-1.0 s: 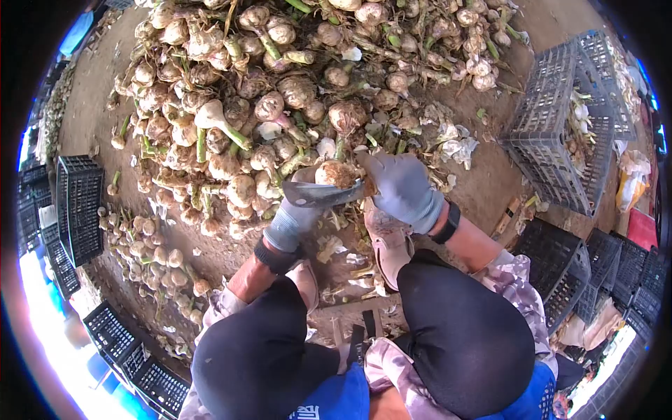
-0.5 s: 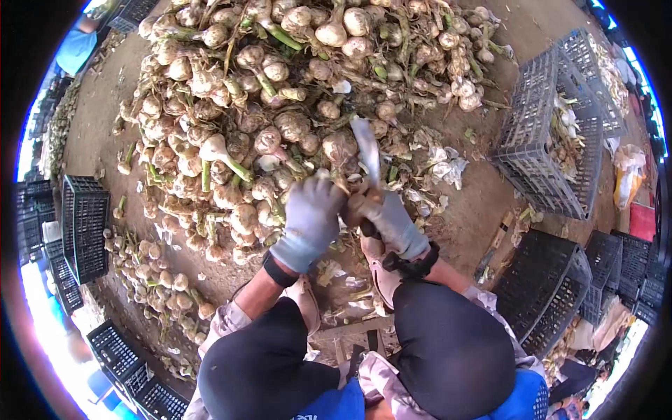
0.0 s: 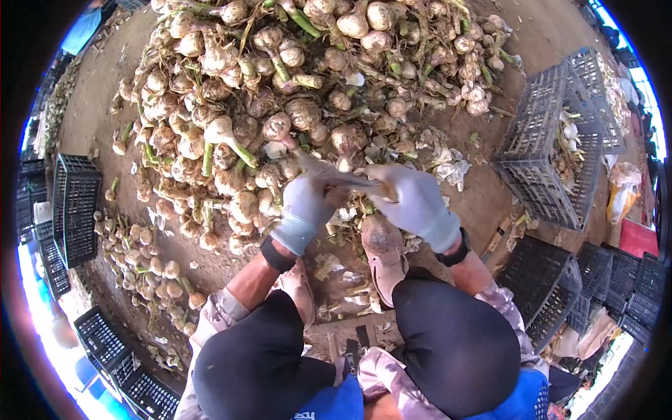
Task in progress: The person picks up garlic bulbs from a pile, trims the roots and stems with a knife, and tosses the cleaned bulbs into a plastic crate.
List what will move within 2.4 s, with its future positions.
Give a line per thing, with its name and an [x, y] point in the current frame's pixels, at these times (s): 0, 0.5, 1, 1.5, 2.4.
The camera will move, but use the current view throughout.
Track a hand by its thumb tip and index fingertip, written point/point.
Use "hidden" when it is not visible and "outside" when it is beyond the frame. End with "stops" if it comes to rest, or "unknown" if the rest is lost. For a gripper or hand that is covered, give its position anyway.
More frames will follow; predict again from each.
curved metal knife: [352, 182] [358, 155] [364, 127] [331, 201] [413, 151]
garlic bulb: [349, 139] [346, 137] [316, 175] [336, 186] [378, 181]
left hand: [341, 189]/[337, 179] [131, 224]/[123, 219] [336, 194]/[329, 164] [332, 220]/[344, 201] [326, 179]/[322, 162]
right hand: [374, 188]/[373, 169] [352, 141]/[366, 136] [335, 181]/[340, 156] [373, 202]/[366, 180] [386, 175]/[374, 180]

